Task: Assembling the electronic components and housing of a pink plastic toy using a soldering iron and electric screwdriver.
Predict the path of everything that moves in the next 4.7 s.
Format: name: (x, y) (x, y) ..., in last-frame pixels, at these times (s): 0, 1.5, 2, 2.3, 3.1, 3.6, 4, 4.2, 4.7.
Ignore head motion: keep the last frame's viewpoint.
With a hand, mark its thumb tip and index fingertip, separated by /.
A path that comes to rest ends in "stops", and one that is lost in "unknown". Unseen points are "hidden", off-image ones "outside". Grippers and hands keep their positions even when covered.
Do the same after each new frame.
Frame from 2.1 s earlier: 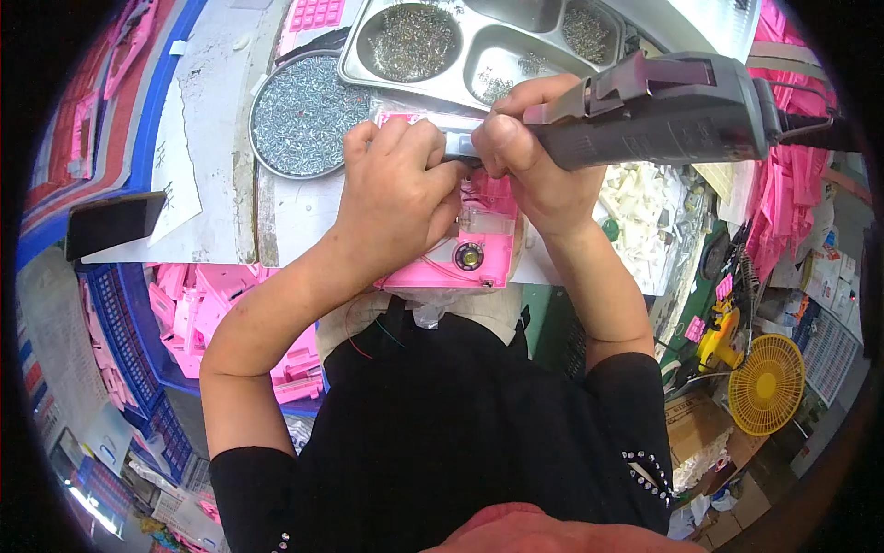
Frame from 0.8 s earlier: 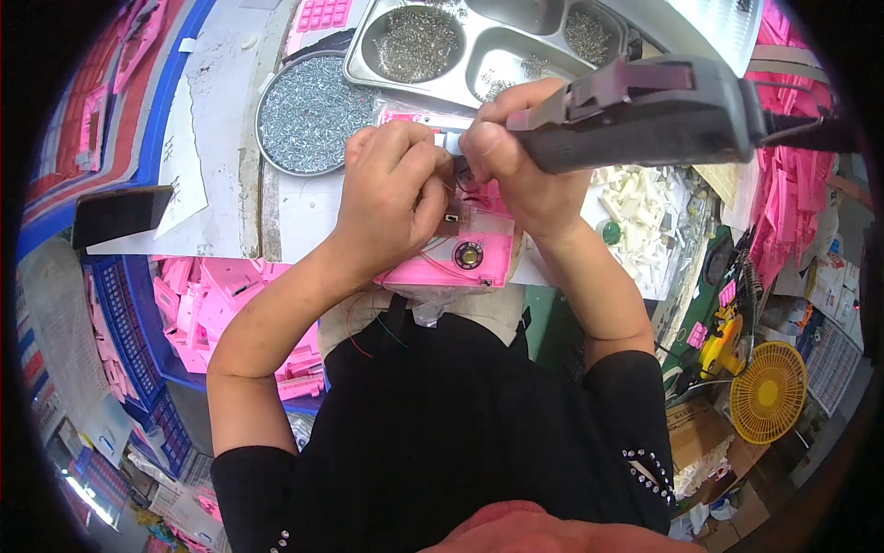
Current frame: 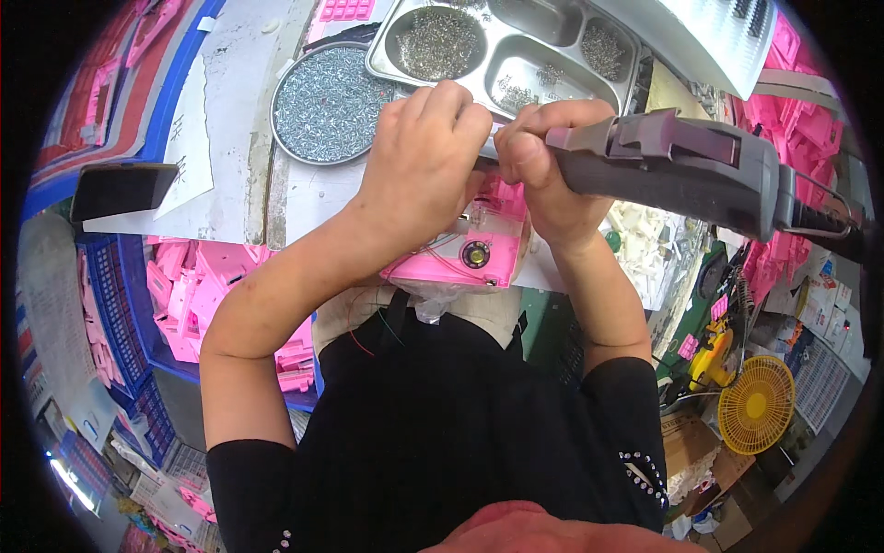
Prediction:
grey electric screwdriver: (656, 166) (753, 204) outside stops
left hand: (477, 167)/(486, 131) (478, 179)/(479, 167) (458, 181)/(461, 168) (462, 183)/(464, 168) (450, 186)/(456, 170) (442, 179)/(447, 166) (433, 172)/(445, 159) (428, 168)/(434, 156) (417, 162)/(429, 152)
right hand: (497, 143)/(513, 132) (622, 140)/(645, 123) (579, 169)/(630, 147) (479, 192)/(489, 188) (487, 195)/(494, 190) (501, 198)/(502, 196) (499, 197)/(501, 190) (496, 200)/(498, 183) (491, 192)/(495, 187)

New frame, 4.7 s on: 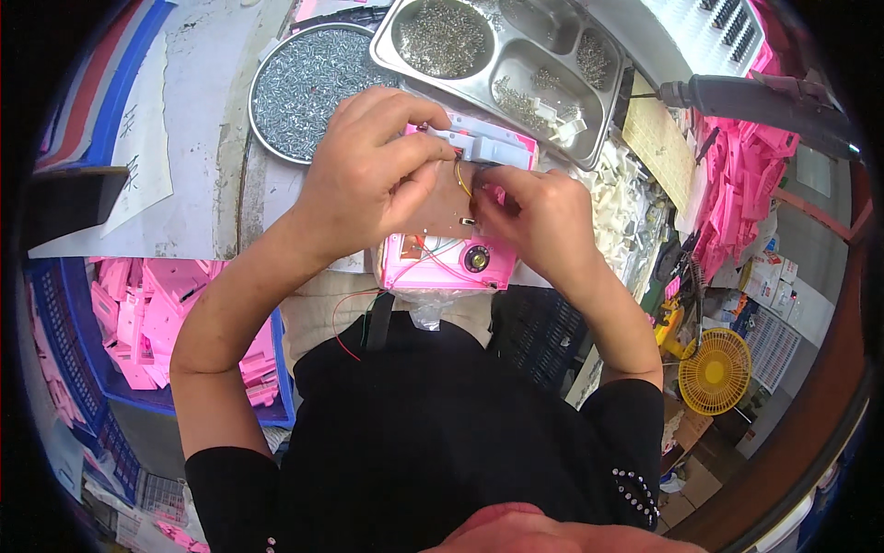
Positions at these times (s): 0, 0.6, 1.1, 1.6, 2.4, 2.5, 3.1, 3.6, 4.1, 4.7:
left hand: (420, 164)/(439, 155) (423, 171)/(442, 162) (443, 181)/(457, 169) (432, 182)/(441, 171) (417, 173)/(434, 162) (415, 171)/(433, 162) (420, 171)/(430, 160) (409, 163)/(426, 153) (401, 157)/(422, 146) (399, 152)/(412, 140)

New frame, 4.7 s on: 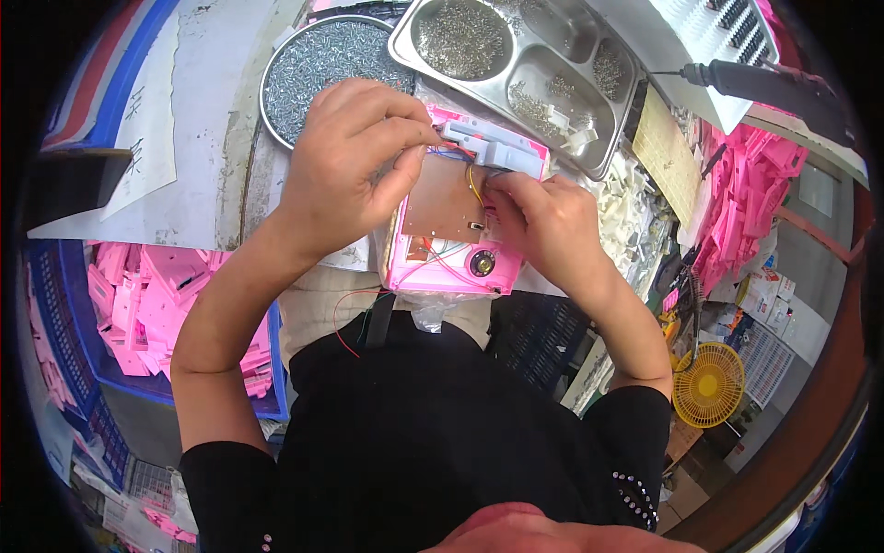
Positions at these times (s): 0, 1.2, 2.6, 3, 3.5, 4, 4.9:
left hand: (411, 151)/(426, 140) (414, 161)/(429, 150) (406, 163)/(421, 152) (408, 159)/(423, 149) (406, 162)/(421, 152) (410, 188)/(427, 175) (422, 203)/(443, 187)
right hand: (495, 200)/(494, 188) (497, 201)/(501, 192) (495, 200)/(497, 187) (492, 201)/(491, 191) (502, 219)/(493, 200) (512, 213)/(508, 195) (523, 220)/(503, 185)

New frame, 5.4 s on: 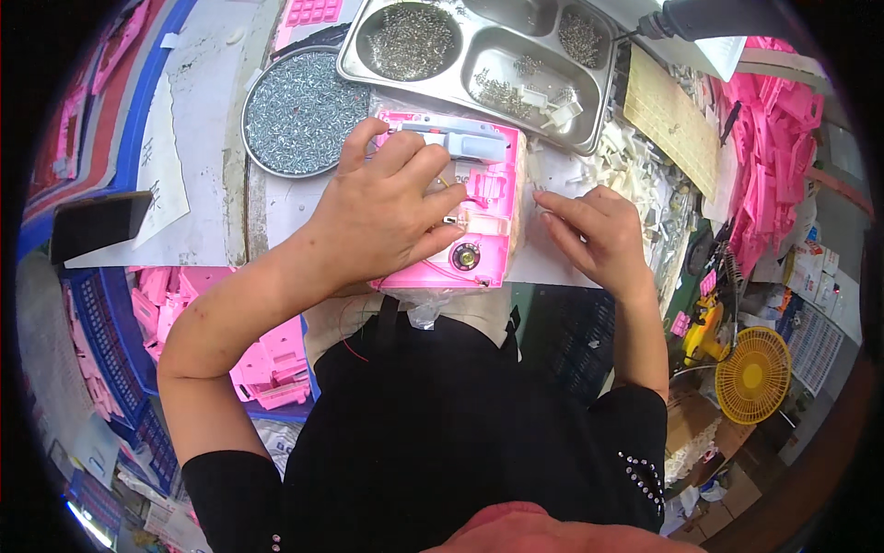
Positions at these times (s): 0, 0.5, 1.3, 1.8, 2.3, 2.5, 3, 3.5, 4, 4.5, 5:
small silver motor: hidden hidden hidden hidden hidden hidden (656, 215) (649, 231) (675, 223) (602, 227) (586, 265)
thin yellow wire: (436, 173) (437, 174) (372, 157) (394, 168) (420, 181) stops
left hand: (449, 228)/(458, 192) (404, 190)/(425, 158) (361, 164)/(360, 159) (475, 219)/(485, 204) (436, 243)/(450, 234) (407, 269)/(424, 258) (545, 269)/(569, 258) (652, 225)/(641, 215) (661, 126)/(655, 110) (600, 211)/(613, 205) (518, 276)/(530, 248)
right hand: (548, 218)/(540, 200) (526, 231)/(521, 216) (565, 239)/(563, 226) (592, 252)/(594, 238) (664, 195)/(663, 187) (666, 197)/(665, 192) (652, 219)/(662, 214) (638, 242)/(659, 223) (662, 229)/(683, 206) (598, 239)/(605, 205) (572, 289)/(584, 237)

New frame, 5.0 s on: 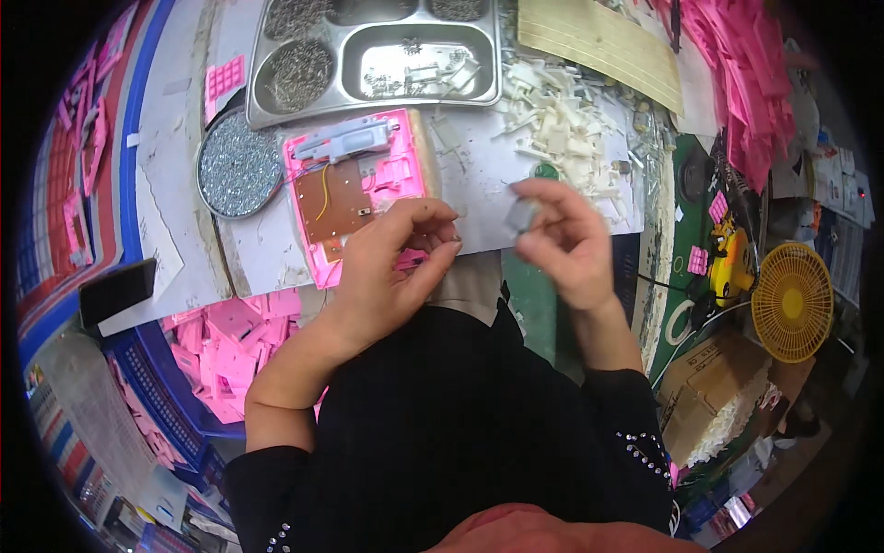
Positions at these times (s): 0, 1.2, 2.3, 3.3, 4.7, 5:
small silver motor: (521, 216) (440, 235) (502, 288) (584, 178) (565, 170) (468, 235)
left hand: (448, 247)/(447, 215) (416, 249)/(405, 238) (384, 240)/(386, 232) (480, 221)/(478, 206) (433, 261)/(436, 247) (441, 261)/(432, 231)
right hand: (513, 245)/(510, 187) (439, 263)/(432, 207) (504, 292)/(497, 287) (579, 189)/(588, 161) (560, 187)/(565, 157) (469, 257)/(464, 207)

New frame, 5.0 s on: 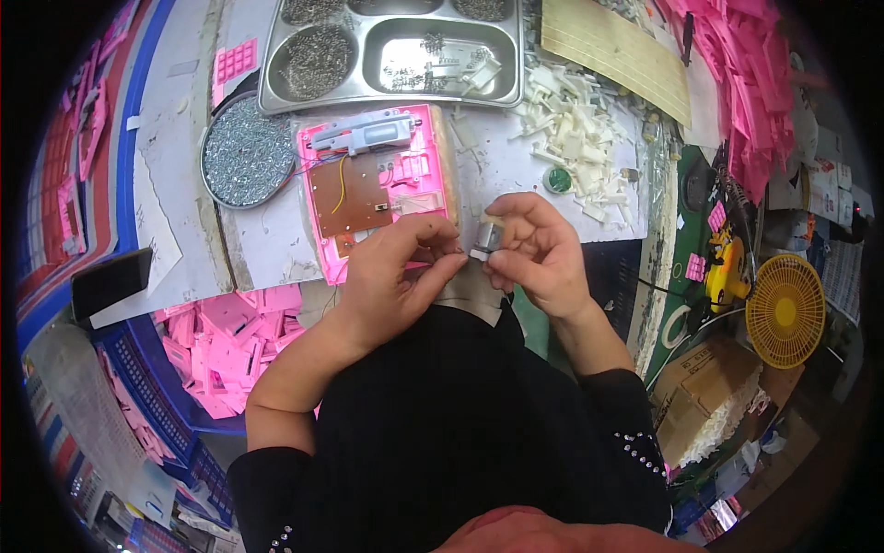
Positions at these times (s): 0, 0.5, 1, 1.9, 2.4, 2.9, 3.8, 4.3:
small silver motor: (486, 235) (474, 244) (467, 253) (425, 233) (426, 166) (430, 163) hidden hidden
thin red and blue wires: (326, 159) (326, 159) (326, 159) (326, 159) (326, 159) (326, 162) (304, 182) hidden
left hand: (458, 260)/(452, 230) (453, 265)/(448, 236) (442, 263)/(436, 248) (415, 248)/(404, 238) (316, 217)/(302, 208) (321, 200)/(317, 175) (271, 187)/(254, 168) (373, 194)/(384, 172)
right hand: (486, 257)/(483, 207) (466, 263)/(484, 207) (464, 269)/(472, 237) (447, 246)/(437, 225) (436, 181)/(434, 154) (439, 177)/(435, 151) (372, 168)/(362, 160) (414, 206)/(398, 195)

